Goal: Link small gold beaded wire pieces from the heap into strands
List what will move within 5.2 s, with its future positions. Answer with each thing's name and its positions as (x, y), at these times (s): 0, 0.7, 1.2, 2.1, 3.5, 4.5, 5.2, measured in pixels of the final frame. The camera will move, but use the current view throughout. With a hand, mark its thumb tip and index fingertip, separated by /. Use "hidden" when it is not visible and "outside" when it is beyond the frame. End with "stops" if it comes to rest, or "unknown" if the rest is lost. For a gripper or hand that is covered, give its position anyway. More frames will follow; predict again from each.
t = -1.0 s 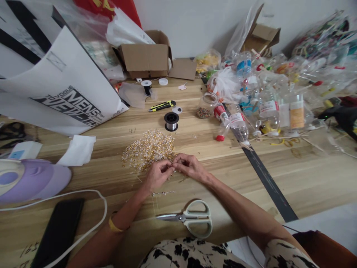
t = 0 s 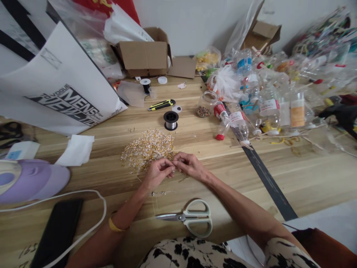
left hand: (178, 168)/(174, 169) (172, 163)/(169, 165) (173, 167)/(172, 169) (173, 166)/(172, 171) (175, 164)/(172, 171) stops
right hand: (173, 163)/(175, 166) (176, 163)/(178, 164) (177, 160)/(180, 161) (177, 163)/(179, 164) (180, 160)/(178, 158) (175, 169)/(172, 170) (176, 166)/(173, 165)

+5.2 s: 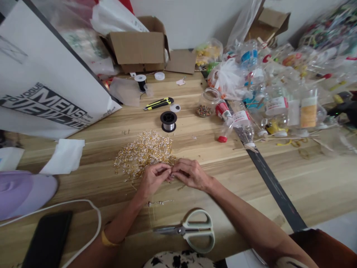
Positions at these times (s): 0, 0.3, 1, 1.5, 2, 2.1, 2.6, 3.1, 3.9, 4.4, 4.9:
left hand: (173, 171)/(173, 171) (173, 173)/(173, 171) (174, 172)/(172, 171) (174, 172)/(171, 171) (173, 171)/(170, 171) (174, 171)/(170, 171) (175, 173)/(171, 174) (173, 168)/(169, 171) (167, 163)/(164, 166) (175, 170)/(172, 170) (176, 179)/(173, 172)
right hand: (174, 175)/(171, 174) (176, 170)/(175, 172) (172, 172)/(172, 172) (172, 171)/(174, 172) (174, 170)/(176, 170) stops

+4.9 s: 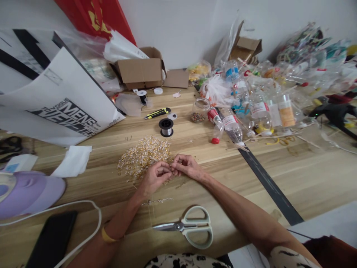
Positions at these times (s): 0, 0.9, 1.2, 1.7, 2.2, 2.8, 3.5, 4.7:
left hand: (174, 175)/(171, 169) (171, 170)/(172, 171) (170, 168)/(171, 170) (170, 167)/(171, 170) (170, 166)/(172, 169) (163, 161)/(166, 159) (169, 169)/(170, 166) (170, 170)/(169, 173)
right hand: (171, 164)/(174, 167) (171, 169)/(171, 166) (173, 171)/(171, 166) (171, 173)/(169, 168) (166, 178)/(164, 175) (171, 165)/(171, 168) (174, 163)/(173, 167) (169, 170)/(170, 170)

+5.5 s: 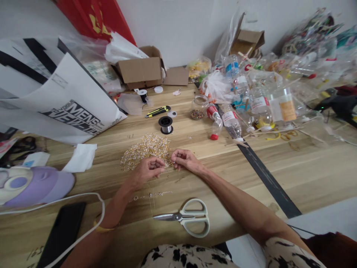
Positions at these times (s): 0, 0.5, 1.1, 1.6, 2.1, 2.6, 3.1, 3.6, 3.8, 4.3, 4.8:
gold beaded wire strand: (168, 165) (166, 174) (165, 176) (164, 175) (165, 175) (165, 175) (166, 175) (165, 175) (165, 174) (164, 175) (162, 175)
left hand: (166, 170)/(164, 167) (163, 180)/(163, 187) (158, 183)/(158, 187) (160, 171)/(161, 175) (160, 170)/(162, 172) (160, 170)/(160, 174) (164, 172)/(164, 171) (162, 170)/(163, 174) (164, 170)/(164, 175) (164, 169)/(165, 173) (162, 168)/(162, 171)
right hand: (171, 159)/(173, 160) (168, 172)/(170, 173) (167, 174)/(169, 175) (168, 173)/(170, 174) (168, 172)/(170, 172) (166, 172)/(170, 173) (167, 173)/(170, 173) (167, 172)/(168, 171) (170, 169)/(177, 170) (164, 172)/(163, 170) (165, 169)/(163, 172)

